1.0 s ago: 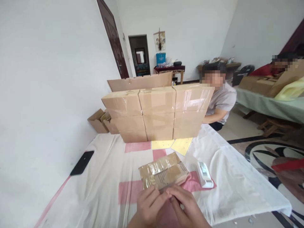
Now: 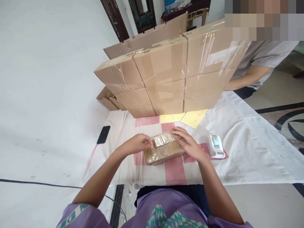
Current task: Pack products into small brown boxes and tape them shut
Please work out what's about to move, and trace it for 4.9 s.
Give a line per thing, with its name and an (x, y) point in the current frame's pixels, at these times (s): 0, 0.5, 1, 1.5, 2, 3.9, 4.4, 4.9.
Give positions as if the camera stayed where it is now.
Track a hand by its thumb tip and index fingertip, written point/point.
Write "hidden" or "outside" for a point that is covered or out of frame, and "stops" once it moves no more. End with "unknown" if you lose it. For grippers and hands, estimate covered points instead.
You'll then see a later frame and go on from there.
small taped brown cardboard box: (164, 148) (164, 147) (164, 147) (164, 147) (163, 148) (177, 164) (299, 122) (228, 103)
left hand: (152, 147)/(151, 150) (146, 147)/(145, 150) (149, 148)/(149, 151) (149, 147)/(149, 150) (149, 147)/(148, 148) unknown
right hand: (177, 137)/(170, 133) (176, 137)/(170, 132) (176, 138)/(170, 133) (176, 138)/(170, 133) (175, 139)/(171, 134) (194, 185)/(193, 162) (286, 138)/outside (211, 106)/(232, 94)

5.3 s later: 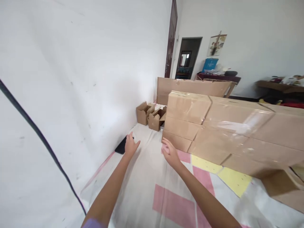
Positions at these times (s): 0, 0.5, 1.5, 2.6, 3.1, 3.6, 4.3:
small brown cardboard box with flaps: (143, 113) (144, 110) (142, 111) (195, 174) (202, 186) (210, 196) (210, 199)
blue and yellow snack pouch: hidden (149, 115) (146, 112) hidden outside outside outside
left hand: (139, 140)/(132, 132) (143, 120)/(139, 114) (142, 123)/(141, 120) (168, 163)/(168, 162) unknown
right hand: (163, 147)/(161, 139) (146, 120)/(148, 116) (145, 115)/(145, 116) unknown

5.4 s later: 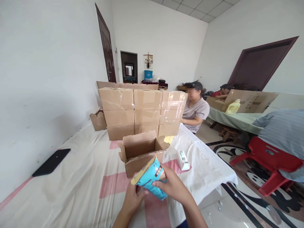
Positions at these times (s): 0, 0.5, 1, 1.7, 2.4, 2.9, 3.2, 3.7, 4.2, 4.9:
blue and yellow snack pouch: (152, 179) (141, 183) (144, 167) (136, 161) (143, 153) hidden hidden hidden hidden hidden
right hand: (152, 183)/(150, 173) (149, 192)/(148, 181) (156, 162)/(146, 156) (140, 163)/(134, 158) (165, 147)/(151, 145) (159, 149)/(156, 142) (159, 152)/(156, 142) (160, 152)/(156, 144) stops

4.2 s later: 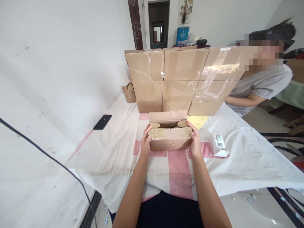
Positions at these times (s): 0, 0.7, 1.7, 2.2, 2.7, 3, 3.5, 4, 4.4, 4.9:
left hand: (150, 135)/(152, 127) (150, 135)/(151, 126) (150, 135)/(151, 127) (150, 135)/(151, 126) (149, 136)/(151, 127) (149, 137)/(147, 126) (148, 136)/(151, 130) (149, 136)/(151, 131) (147, 123)/(150, 121) (156, 128)/(161, 126)

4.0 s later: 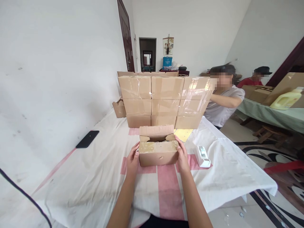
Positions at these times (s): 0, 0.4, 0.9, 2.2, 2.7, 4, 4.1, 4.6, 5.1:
left hand: (138, 151)/(140, 146) (136, 137)/(139, 136) (145, 142)/(149, 140) (155, 155)/(160, 146) (156, 155)/(160, 143) (156, 152)/(155, 143) stops
right hand: (178, 145)/(175, 138) (178, 145)/(176, 138) (177, 144)/(177, 139) (180, 146)/(175, 145) (179, 147)/(175, 145) (205, 154)/(206, 158) (204, 154)/(207, 160) (204, 159)/(207, 161) (205, 155)/(207, 153)

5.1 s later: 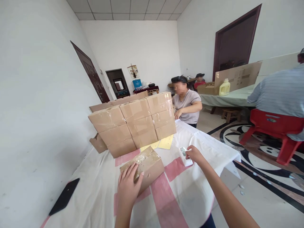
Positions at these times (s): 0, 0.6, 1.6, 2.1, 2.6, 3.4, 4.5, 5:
right hand: (185, 153)/(186, 150) (187, 154)/(187, 153) (188, 158)/(187, 158) (190, 161)/(190, 155) (189, 164)/(189, 159) (188, 159)/(189, 157) (187, 164)/(189, 158) (166, 173)/(164, 161)

